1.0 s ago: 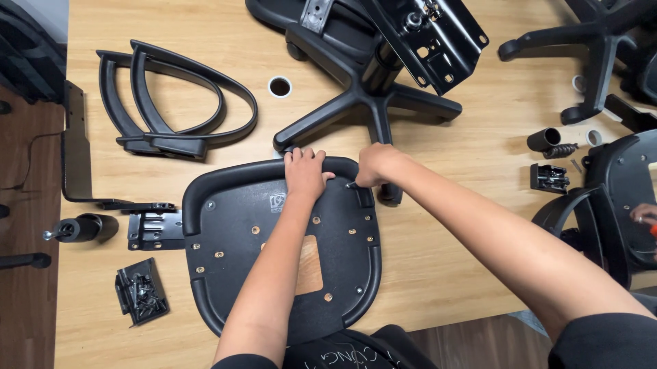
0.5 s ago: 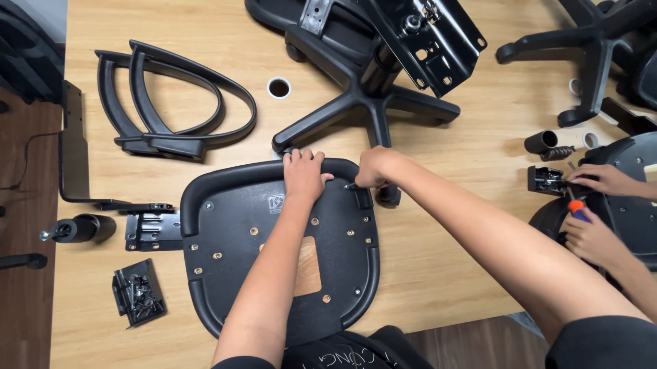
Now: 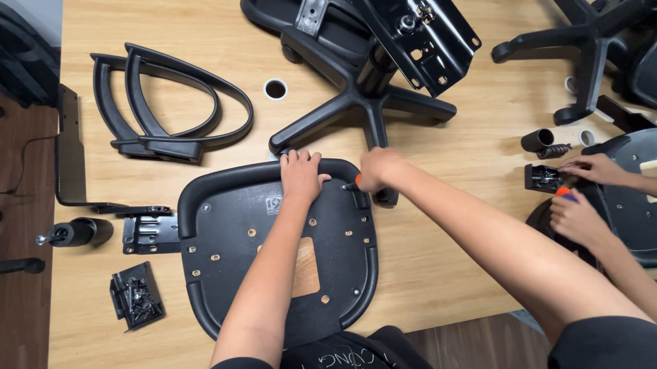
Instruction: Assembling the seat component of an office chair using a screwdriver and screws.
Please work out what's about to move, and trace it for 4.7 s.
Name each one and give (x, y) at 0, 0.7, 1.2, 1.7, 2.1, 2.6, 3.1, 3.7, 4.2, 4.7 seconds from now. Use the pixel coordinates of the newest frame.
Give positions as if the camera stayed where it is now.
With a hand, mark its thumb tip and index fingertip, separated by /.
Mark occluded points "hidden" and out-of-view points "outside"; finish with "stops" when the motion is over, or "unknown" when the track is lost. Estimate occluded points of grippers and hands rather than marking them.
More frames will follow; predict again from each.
right hand: (369, 184)/(376, 180) (376, 185)/(360, 166) (369, 194)/(361, 168) (370, 192)/(359, 171) (369, 185)/(380, 179) (366, 184)/(381, 188) (369, 187)/(386, 189) (381, 189)/(364, 168) (360, 184)/(359, 180) (361, 186)/(353, 178)

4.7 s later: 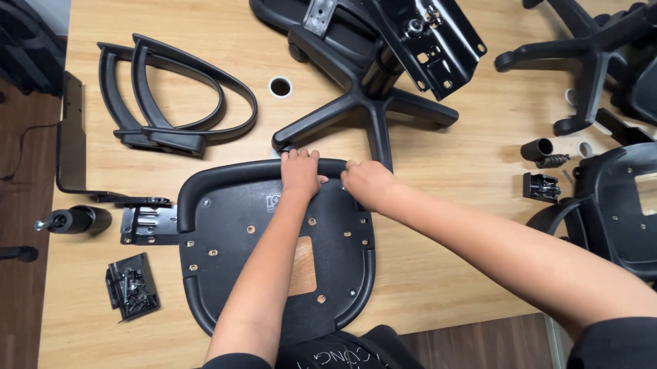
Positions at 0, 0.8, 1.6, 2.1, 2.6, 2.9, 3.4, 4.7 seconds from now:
orange and blue screwdriver: (350, 183) (354, 186) (353, 187) (353, 188) (350, 187) (346, 208) (342, 236) (360, 189)
left hand: (326, 180)/(313, 158) (325, 180)/(312, 157) (324, 181)/(311, 159) (323, 180)/(310, 158) (314, 188)/(306, 154) (282, 228)/(264, 201) (265, 254)/(249, 228) (264, 258)/(247, 228)
right hand: (361, 189)/(354, 181) (381, 192)/(374, 191) (359, 183)/(370, 177) (373, 198)/(369, 190) (357, 196)/(367, 189) (349, 216)/(361, 205) (345, 244)/(357, 234) (367, 192)/(367, 180)

